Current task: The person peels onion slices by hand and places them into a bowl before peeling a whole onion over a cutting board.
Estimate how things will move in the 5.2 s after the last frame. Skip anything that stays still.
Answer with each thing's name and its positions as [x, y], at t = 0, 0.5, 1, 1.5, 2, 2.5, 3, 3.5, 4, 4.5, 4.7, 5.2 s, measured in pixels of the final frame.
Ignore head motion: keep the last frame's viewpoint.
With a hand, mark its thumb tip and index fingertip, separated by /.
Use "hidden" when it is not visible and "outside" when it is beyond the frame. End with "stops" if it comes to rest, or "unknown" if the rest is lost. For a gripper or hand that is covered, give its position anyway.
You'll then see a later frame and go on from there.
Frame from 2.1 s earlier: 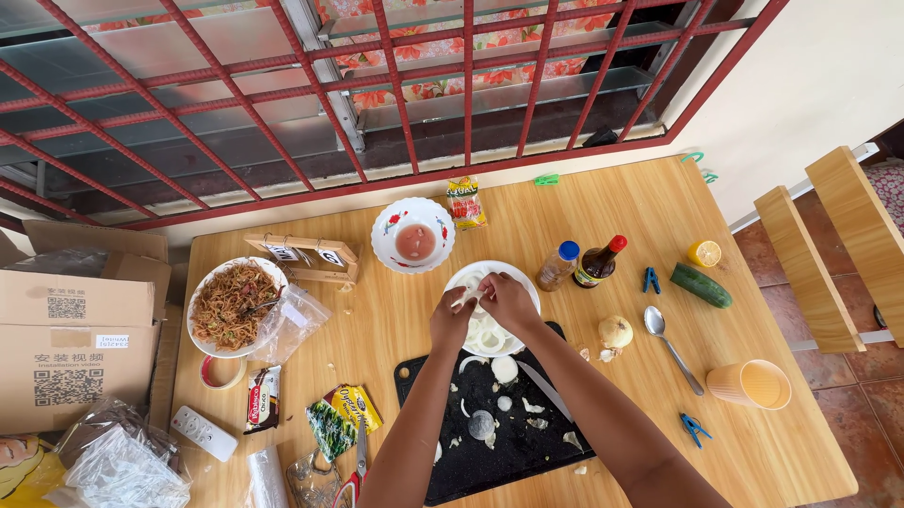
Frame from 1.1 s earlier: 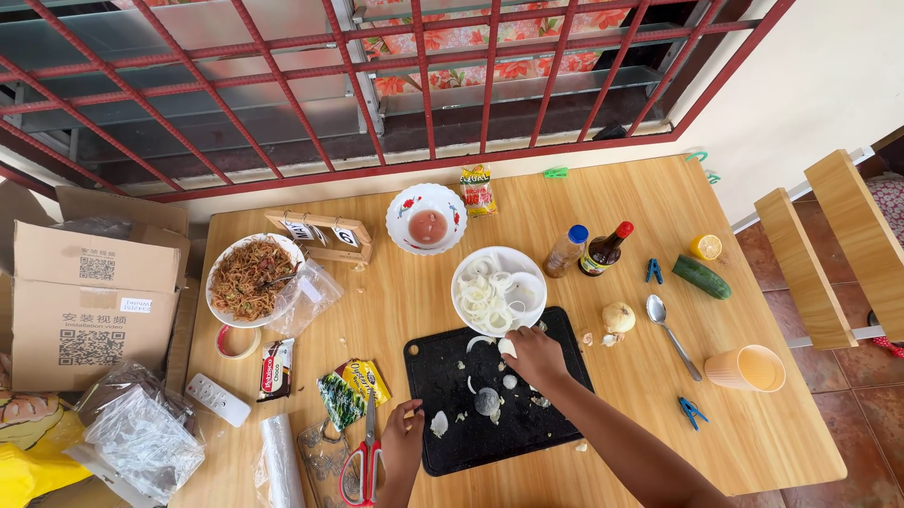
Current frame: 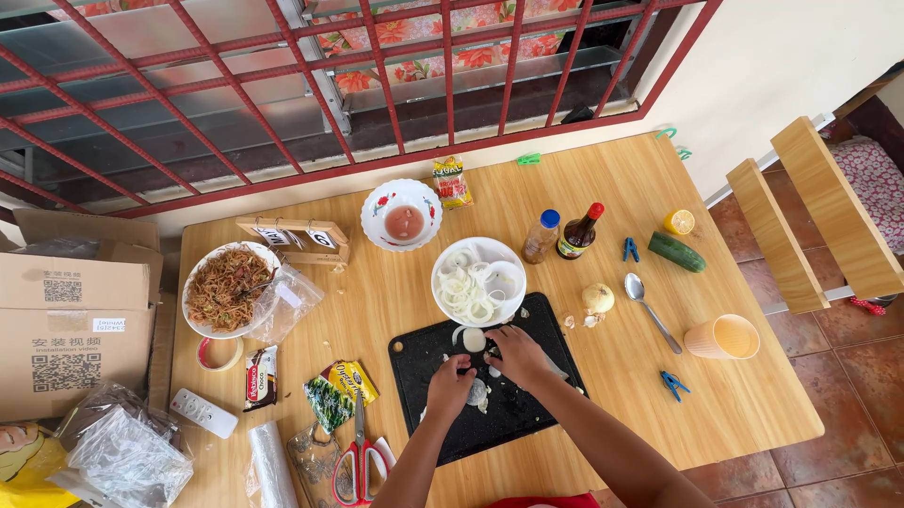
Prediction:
thick round onion slice: [473, 339] [470, 333] [462, 285] [460, 265] [466, 275] [464, 275] [456, 275] [470, 282] [466, 267] stops
left hand: [474, 370]/[467, 358] [467, 366]/[456, 350] [457, 296]/[452, 291] [456, 272]/[450, 271] [455, 271]/[461, 274] [460, 275]/[465, 276] [452, 281]/[456, 276] [466, 289]/[469, 280] [464, 274]/[458, 272] [451, 261]/[456, 261] [459, 259]/[462, 264] [460, 263]/[465, 263]
right hand: [489, 361]/[488, 335] [478, 342]/[473, 333] [464, 292]/[463, 281] [463, 270]/[460, 251] [472, 275]/[469, 271] [479, 279]/[473, 273] [508, 316]/[506, 313] [496, 300]/[493, 278] [468, 272]/[470, 260] [469, 266]/[467, 259] [471, 266]/[471, 261] [469, 273]/[472, 259]

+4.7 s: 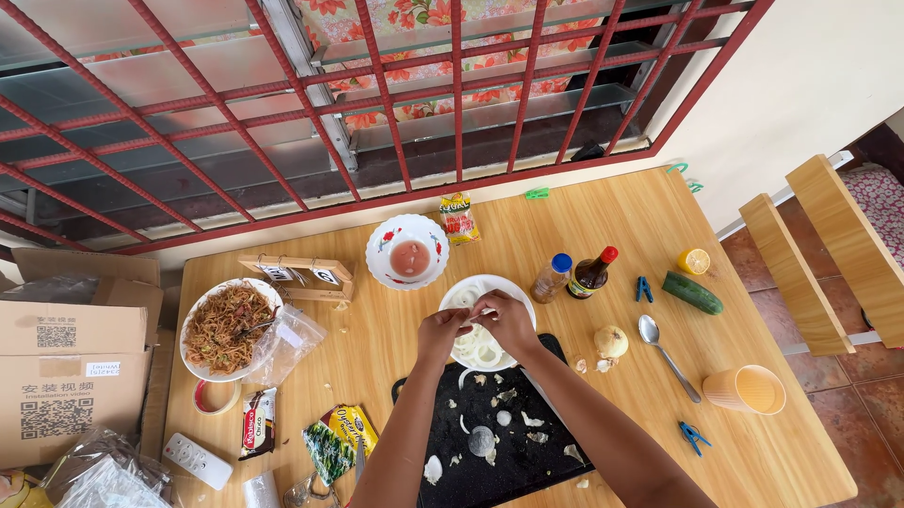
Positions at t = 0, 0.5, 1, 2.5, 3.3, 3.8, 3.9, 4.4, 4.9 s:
thin translucent onion slice: [482, 440] [482, 440] [482, 440] [477, 447] [477, 431] [488, 355] [481, 323] hidden hidden
small white onion piece: [432, 468] [432, 468] [432, 468] [432, 470] [431, 446] [434, 455] [437, 453] [428, 433] hidden
curved onion strip: [462, 375] [462, 375] [462, 375] [462, 375] [462, 375] [462, 375] [462, 375] [482, 345] [503, 314]
left hand: [464, 309]/[468, 312] [465, 313]/[470, 312] [468, 319]/[467, 315] [439, 496]/[417, 463] [431, 455]/[428, 442] [439, 465]/[430, 446] [446, 463]/[436, 440] [473, 446]/[468, 442] [457, 389]/[453, 390]
right hand: [478, 318]/[477, 314] [475, 327]/[478, 311] [483, 330]/[480, 323] [486, 468]/[483, 436] [479, 443]/[485, 435] [485, 366]/[483, 361] [481, 341]/[483, 329] [471, 385]/[469, 381] [493, 326]/[494, 309]

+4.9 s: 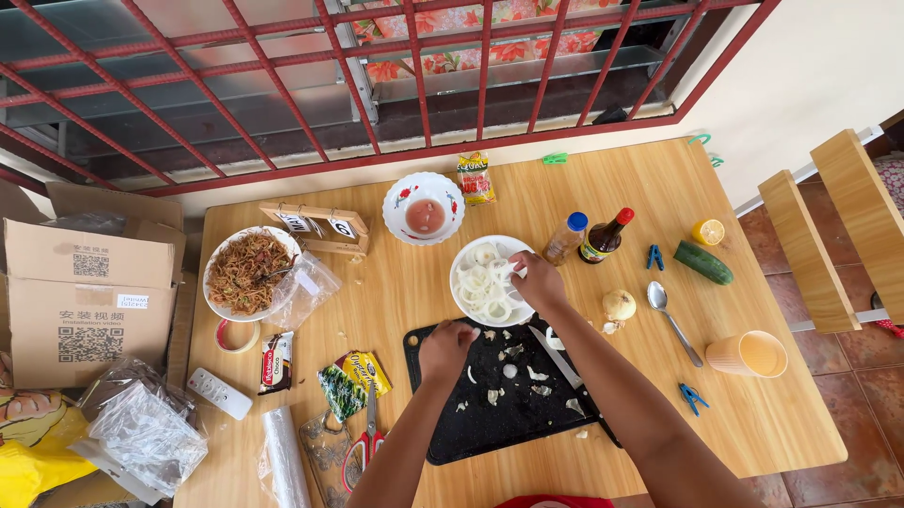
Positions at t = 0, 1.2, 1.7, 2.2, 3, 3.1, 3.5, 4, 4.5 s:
whole yellow onion: [619, 305] [619, 305] [632, 304] [527, 371] [481, 392] [482, 388] [478, 381] stops
black-handled kitchen knife: [571, 377] [571, 377] [571, 377] [571, 377] [668, 449] [664, 452] [636, 502] [603, 474] [571, 436]
left hand: [472, 334]/[468, 335] [503, 357]/[488, 353] [473, 398]/[462, 390] [556, 417]/[520, 363] [508, 407]/[466, 384] [507, 404]/[466, 385] [506, 400]/[470, 379] stops
right hand: [511, 278]/[514, 262] [515, 371]/[510, 349] [627, 321]/[635, 285] [553, 359]/[531, 370] [607, 430]/[612, 405] [612, 424]/[614, 399] [569, 440]/[565, 413] [557, 437]/[555, 412] [538, 423]/[537, 397]

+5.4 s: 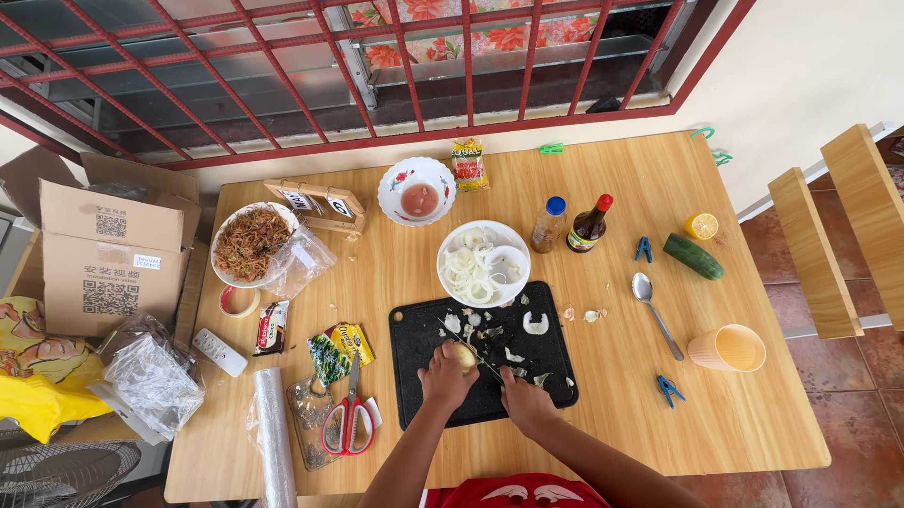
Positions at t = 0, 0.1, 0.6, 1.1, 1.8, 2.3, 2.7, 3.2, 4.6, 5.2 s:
whole yellow onion: [460, 357] [462, 359] [443, 365] [440, 363] [430, 367] [436, 376] [449, 354] [453, 348] [454, 347] [450, 357]
black-handled kitchen knife: [490, 368] [490, 368] [500, 373] [527, 367] [493, 389] [475, 393] [497, 380] [493, 376] [486, 359] [490, 366]
left hand: [476, 372]/[450, 344] [475, 374]/[449, 343] [453, 370]/[429, 373] [451, 377]/[429, 339] [432, 366]/[418, 356] [456, 381]/[417, 371] [464, 369]/[438, 340] [467, 356]/[438, 335] [468, 360]/[443, 337] [463, 368]/[435, 345]
right hand: [503, 392]/[507, 372] [502, 392]/[506, 373] [511, 395]/[516, 375] [531, 392]/[534, 368] [502, 409]/[499, 387] [492, 413]/[486, 389] [507, 400]/[504, 379] [505, 393]/[505, 374] [496, 378]/[502, 363] [500, 387]/[510, 373]

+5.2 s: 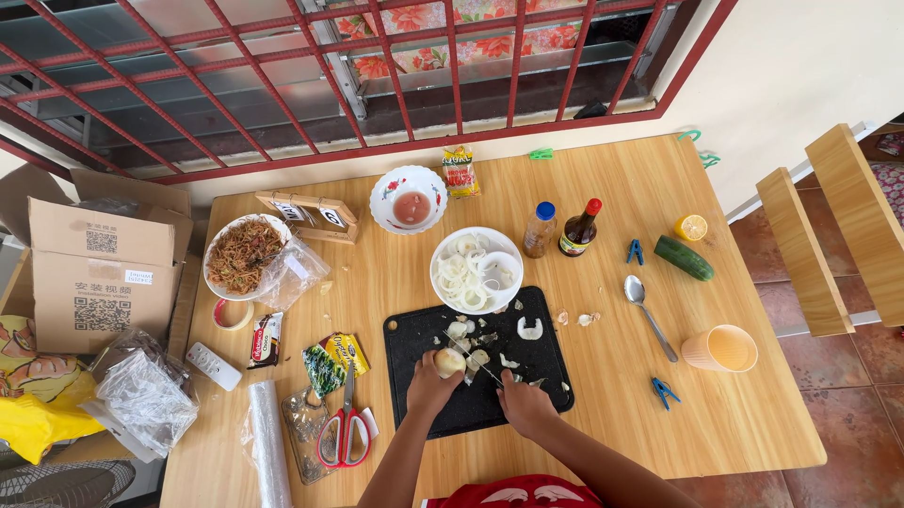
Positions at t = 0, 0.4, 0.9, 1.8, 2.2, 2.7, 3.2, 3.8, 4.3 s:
whole yellow onion: [449, 363] [451, 366] [454, 368] [448, 368] [477, 359] [494, 352] [490, 357] stops
black-handled kitchen knife: [489, 371] [488, 382] [487, 383] [504, 355] [571, 398] stops
left hand: [463, 374]/[434, 351] [464, 379]/[438, 352] [464, 387]/[442, 361] [464, 386]/[435, 353] [483, 382]/[451, 350] [477, 371]/[473, 359] [471, 368]/[468, 347] [470, 365]/[468, 361] [472, 366]/[468, 361]
right hand: [500, 392]/[509, 378] [501, 402]/[508, 383] [514, 413]/[511, 383] [523, 376]/[521, 346] [480, 386]/[478, 334] [484, 385]/[497, 327] stops

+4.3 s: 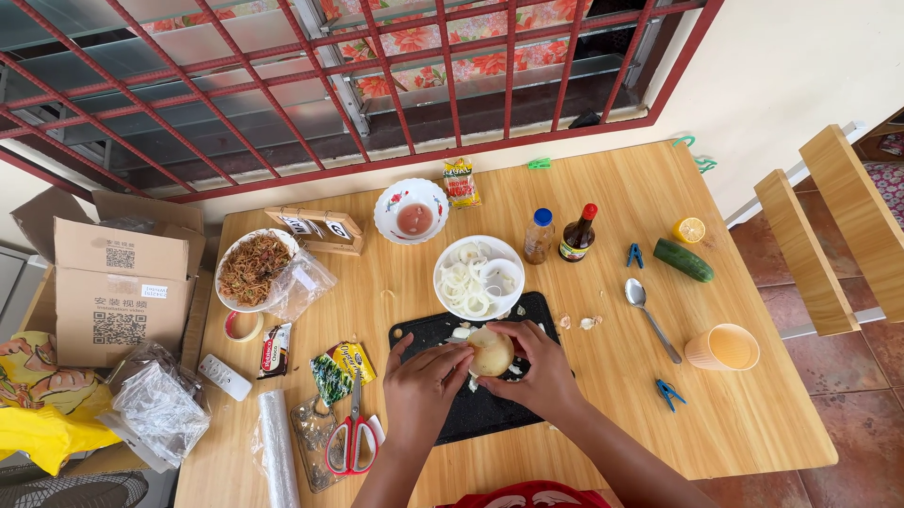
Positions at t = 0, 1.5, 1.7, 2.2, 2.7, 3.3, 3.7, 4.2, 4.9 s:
whole yellow onion: [490, 351] [472, 360] [459, 362] stops
left hand: [467, 357]/[463, 353] [494, 385]/[454, 317] [491, 384]/[443, 317] [487, 380]/[441, 312] [483, 376]/[441, 311] [488, 376]/[440, 311] [491, 379]/[438, 311] [488, 391]/[458, 328] [485, 381]/[450, 324]
right hand: [481, 381]/[490, 326] [482, 383]/[471, 334] [487, 379]/[470, 335] [483, 374]/[479, 362] [483, 373]/[483, 364] [487, 371]/[486, 361] [486, 372]/[489, 359] [498, 348]/[501, 338] [494, 370]/[494, 358]

